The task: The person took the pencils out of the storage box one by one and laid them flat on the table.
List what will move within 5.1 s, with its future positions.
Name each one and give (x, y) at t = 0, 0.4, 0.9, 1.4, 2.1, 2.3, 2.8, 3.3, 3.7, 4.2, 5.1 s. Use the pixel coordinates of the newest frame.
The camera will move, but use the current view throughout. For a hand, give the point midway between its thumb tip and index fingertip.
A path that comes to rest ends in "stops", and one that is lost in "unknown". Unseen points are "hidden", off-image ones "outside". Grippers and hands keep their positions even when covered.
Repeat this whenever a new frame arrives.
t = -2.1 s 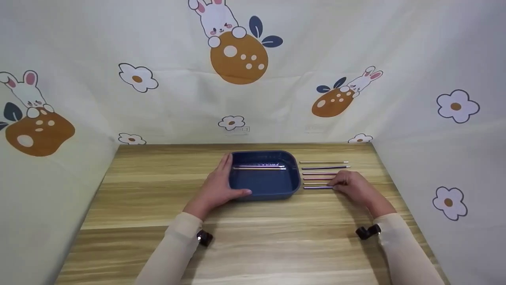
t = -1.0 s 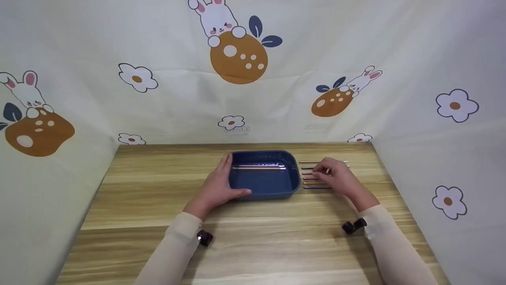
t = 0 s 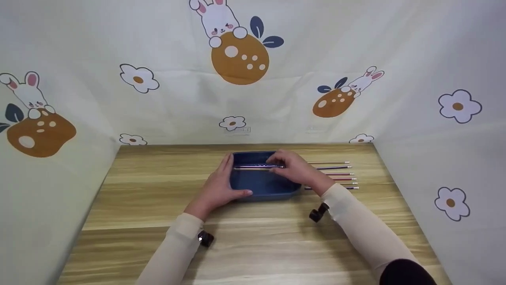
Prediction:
yellow pencil: (260, 169) (260, 169) (259, 169) (260, 170) (259, 173) (259, 174) (259, 175) (261, 173) (265, 174) (279, 173) (300, 176)
right hand: (265, 170) (259, 172) (257, 173) (258, 174) (259, 175) (259, 177) (258, 178) (260, 176) (266, 177) (280, 177) (303, 179)

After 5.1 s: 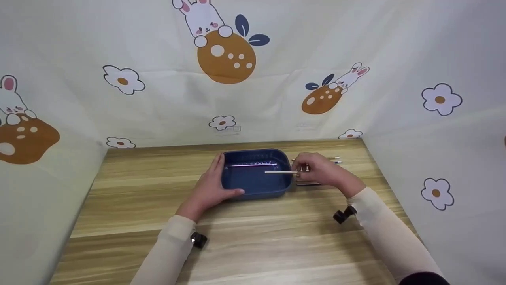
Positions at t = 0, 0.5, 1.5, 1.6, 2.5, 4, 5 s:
yellow pencil: (291, 173) (303, 174) (322, 178) (322, 179) (324, 188) stops
right hand: (294, 176) (305, 176) (322, 182) (323, 182) (324, 190) (322, 192) (290, 169)

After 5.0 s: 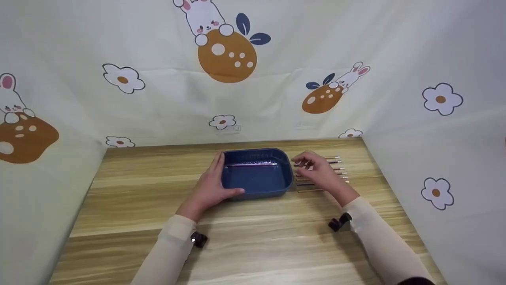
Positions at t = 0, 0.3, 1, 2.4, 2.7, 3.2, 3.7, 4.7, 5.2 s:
pink pencil: (251, 165) (251, 165) (251, 165) (255, 171) (255, 173) (254, 172) (257, 169) (286, 170) (303, 174)
right hand: (290, 168) (273, 165) (250, 167) (251, 173) (251, 175) (251, 174) (257, 172) (286, 173) (302, 177)

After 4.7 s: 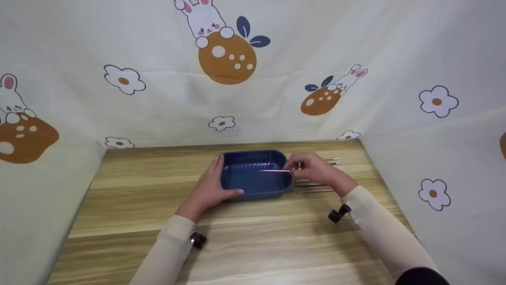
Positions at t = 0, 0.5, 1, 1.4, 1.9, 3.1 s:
pink pencil: (285, 171) (302, 175) (315, 184) (321, 190) (323, 194) (323, 196)
right hand: (285, 174) (301, 178) (314, 187) (320, 192) (321, 197) (318, 199)

